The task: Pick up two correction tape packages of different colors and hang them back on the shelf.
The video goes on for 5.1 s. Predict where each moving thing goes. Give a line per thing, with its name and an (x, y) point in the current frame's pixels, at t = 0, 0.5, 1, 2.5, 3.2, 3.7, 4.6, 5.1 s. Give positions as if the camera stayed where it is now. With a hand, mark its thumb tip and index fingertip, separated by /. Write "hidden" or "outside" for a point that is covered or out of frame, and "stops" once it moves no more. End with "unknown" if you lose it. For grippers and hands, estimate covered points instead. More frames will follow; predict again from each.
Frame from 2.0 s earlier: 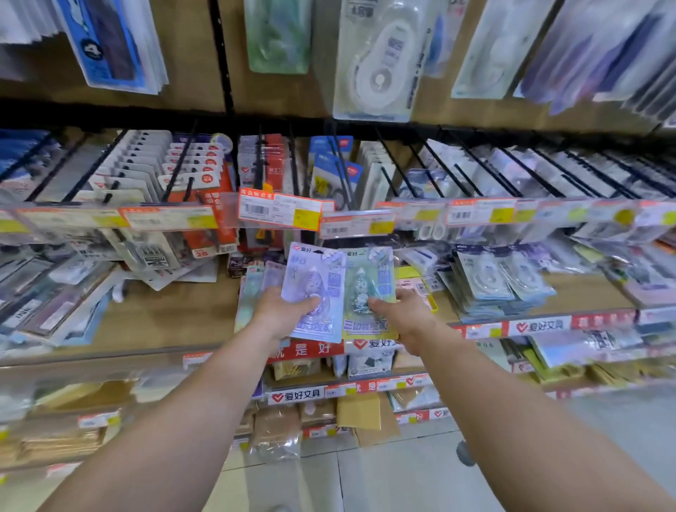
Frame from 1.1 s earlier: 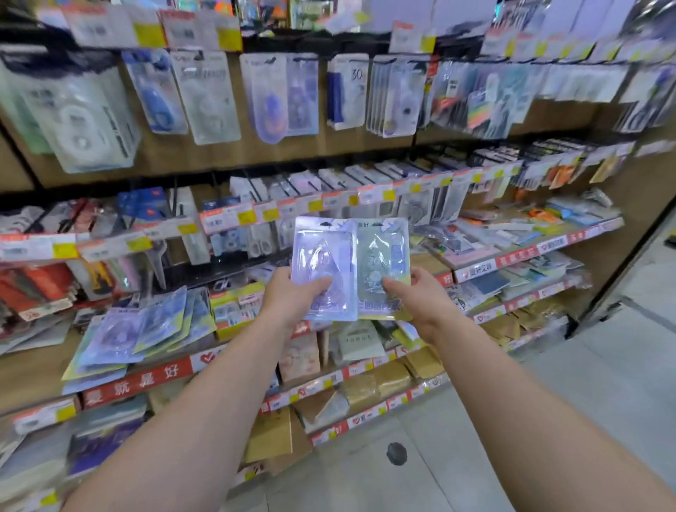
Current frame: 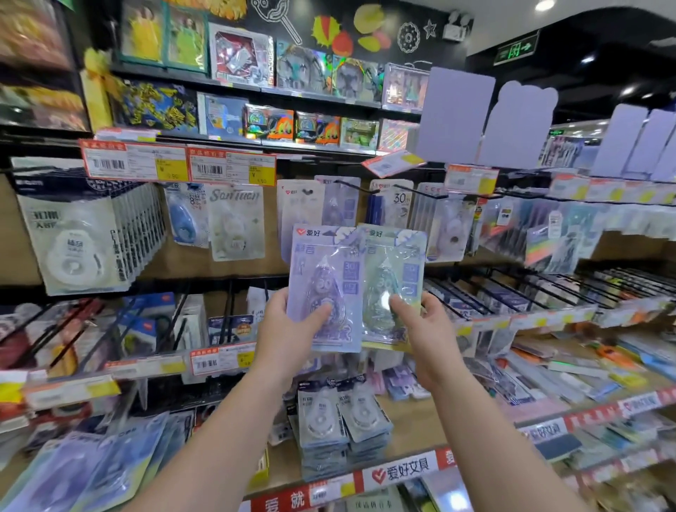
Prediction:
purple correction tape package: (325, 287) (310, 261) (309, 259) (305, 239) (310, 242) (357, 252) (371, 238) (362, 237)
green correction tape package: (390, 287) (436, 232) (446, 228) (368, 210) (366, 182) stops
left hand: (328, 300)/(310, 287) (317, 275)/(292, 266) (317, 276)/(292, 265) (315, 265)/(286, 252) (322, 268)/(291, 255) (357, 279)/(335, 265) (368, 268)/(352, 261) (357, 280)/(342, 266)
right hand: (392, 295)/(398, 290) (388, 252)/(392, 247) (385, 247)/(388, 243) (351, 228)/(353, 241) (347, 244)/(349, 260) (372, 285)/(367, 280) (385, 269)/(385, 268) (376, 264)/(378, 269)

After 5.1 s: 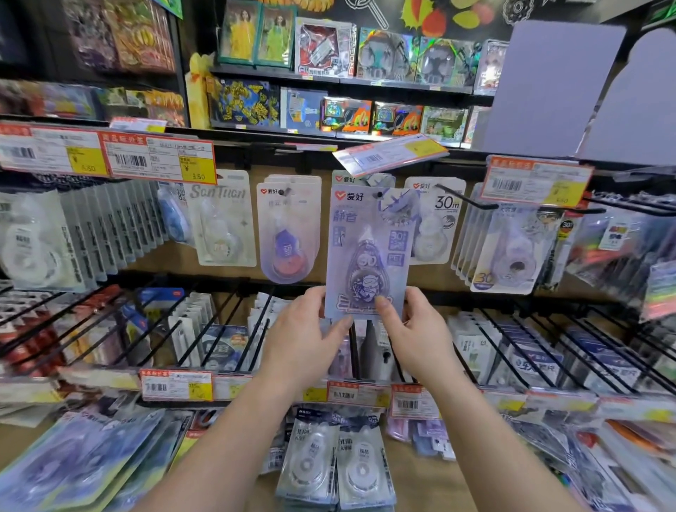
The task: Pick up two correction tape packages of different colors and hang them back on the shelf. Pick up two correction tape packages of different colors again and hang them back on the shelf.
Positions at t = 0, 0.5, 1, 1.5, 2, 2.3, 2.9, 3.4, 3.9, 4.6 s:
purple correction tape package: (369, 253) (368, 236) (361, 224) stops
purple correction tape package: (42, 464) (42, 464) (42, 464) (42, 464) (42, 464) (42, 464) (42, 464) (42, 464) (57, 450) (34, 466)
blue correction tape package: (97, 461) (97, 461) (97, 461) (97, 461) (97, 461) (97, 461) (97, 461) (97, 461) (106, 458) (119, 462)
left hand: (352, 312)/(339, 289) (357, 302)/(345, 266) (348, 289)/(330, 252) (360, 291)/(330, 256) (344, 319)/(318, 303) (233, 352)/(214, 319) outside outside (46, 462)/(18, 453) (22, 479)/outside
right hand: (381, 294)/(385, 300) (378, 270)/(386, 282) (367, 256)/(373, 261) (369, 257)/(375, 260) (346, 304)/(366, 281) (244, 340)/(275, 302) outside/(41, 476) (71, 484)/(115, 454) (89, 457)/(147, 425) (103, 473)/(143, 466)

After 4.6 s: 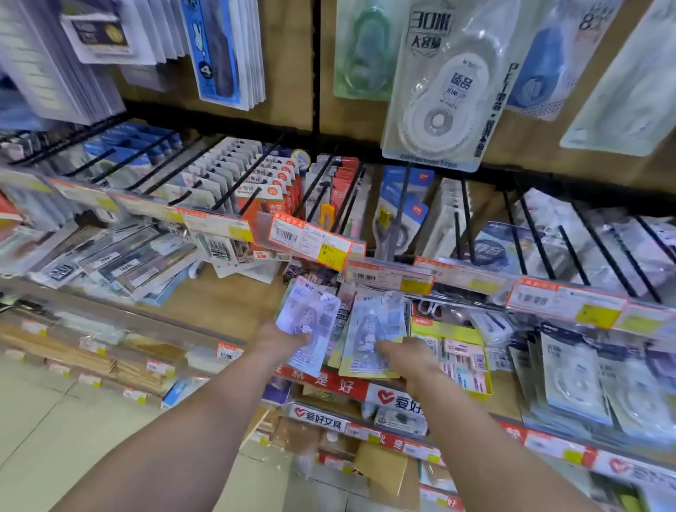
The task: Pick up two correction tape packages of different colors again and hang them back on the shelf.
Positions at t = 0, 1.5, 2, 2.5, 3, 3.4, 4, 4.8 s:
purple correction tape package: (307, 322) outside outside outside outside outside outside outside
blue correction tape package: (372, 334) outside outside outside outside outside outside outside
left hand: (313, 334)/(283, 327) outside outside outside outside outside outside outside
right hand: (378, 344)/(395, 342) outside outside outside outside outside outside outside

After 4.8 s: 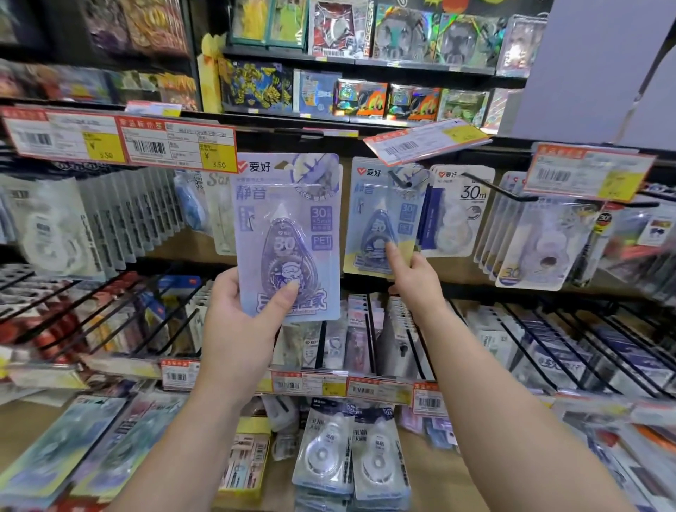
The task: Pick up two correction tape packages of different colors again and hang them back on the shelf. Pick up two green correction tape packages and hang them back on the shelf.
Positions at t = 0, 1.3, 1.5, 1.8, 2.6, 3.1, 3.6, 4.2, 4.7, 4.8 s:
purple correction tape package: (287, 236) (392, 257) (396, 255) (396, 249) (387, 224) stops
blue correction tape package: (383, 219) (367, 163) (367, 163) (367, 163) hidden hidden hidden hidden hidden hidden
left hand: (294, 285)/(271, 268) (391, 305)/(370, 282) (397, 303)/(375, 281) (384, 298)/(367, 293) (373, 278)/(353, 262) (373, 279)/(350, 256) (369, 294)/(340, 266) (91, 373)/(93, 338) outside/(3, 403) (5, 444)/(10, 417)
right hand: (388, 233)/(396, 248) (408, 297)/(407, 298) (414, 295)/(412, 297) (401, 300)/(411, 304) (395, 261)/(404, 270) (392, 256)/(399, 263) (396, 277)/(422, 266) (105, 367)/(163, 335) (40, 450)/(88, 426) (62, 456)/(109, 433)

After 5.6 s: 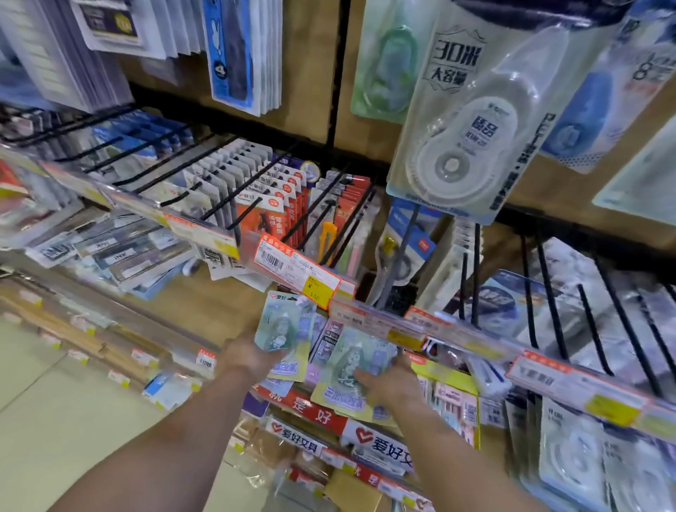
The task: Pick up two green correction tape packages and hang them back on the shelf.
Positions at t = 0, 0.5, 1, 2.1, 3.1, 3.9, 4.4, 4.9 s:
green correction tape package: (283, 334) (283, 346) (273, 411) outside outside outside outside outside
green correction tape package: (354, 369) (361, 374) (339, 424) outside outside outside outside outside
left hand: (293, 345)/(259, 348) (282, 363)/(271, 355) (270, 436)/(261, 425) outside outside outside outside outside
right hand: (356, 370)/(398, 358) (359, 379)/(382, 367) (346, 431)/(356, 409) outside outside outside outside outside

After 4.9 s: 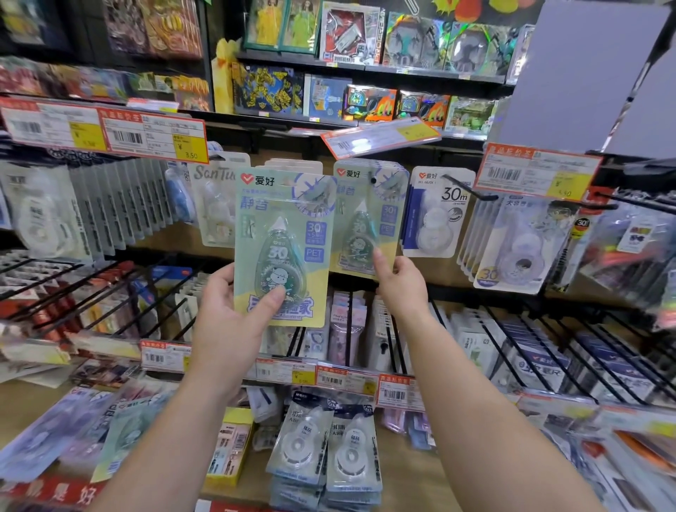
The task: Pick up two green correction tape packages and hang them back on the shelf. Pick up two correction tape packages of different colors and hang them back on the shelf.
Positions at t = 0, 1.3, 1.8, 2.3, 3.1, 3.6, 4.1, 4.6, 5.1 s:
green correction tape package: (283, 246) (361, 248) (364, 242) (365, 231) (366, 223) (365, 225) (365, 225) hidden hidden
green correction tape package: (368, 220) (364, 163) (364, 163) (364, 163) hidden hidden hidden hidden hidden
left hand: (280, 288)/(252, 262) (357, 292)/(336, 264) (355, 286)/(338, 269) (357, 274)/(327, 270) (358, 263)/(333, 263) (299, 308)/(277, 284) outside/(22, 390) (4, 449)/(12, 425) (38, 439)/(13, 437)
right hand: (378, 245)/(379, 268) (380, 300)/(384, 311) (374, 292)/(383, 307) (374, 273)/(388, 295) (373, 262)/(385, 281) (343, 309)/(373, 292) (52, 424)/(103, 399) (83, 451)/(127, 432) (126, 434)/(166, 424)

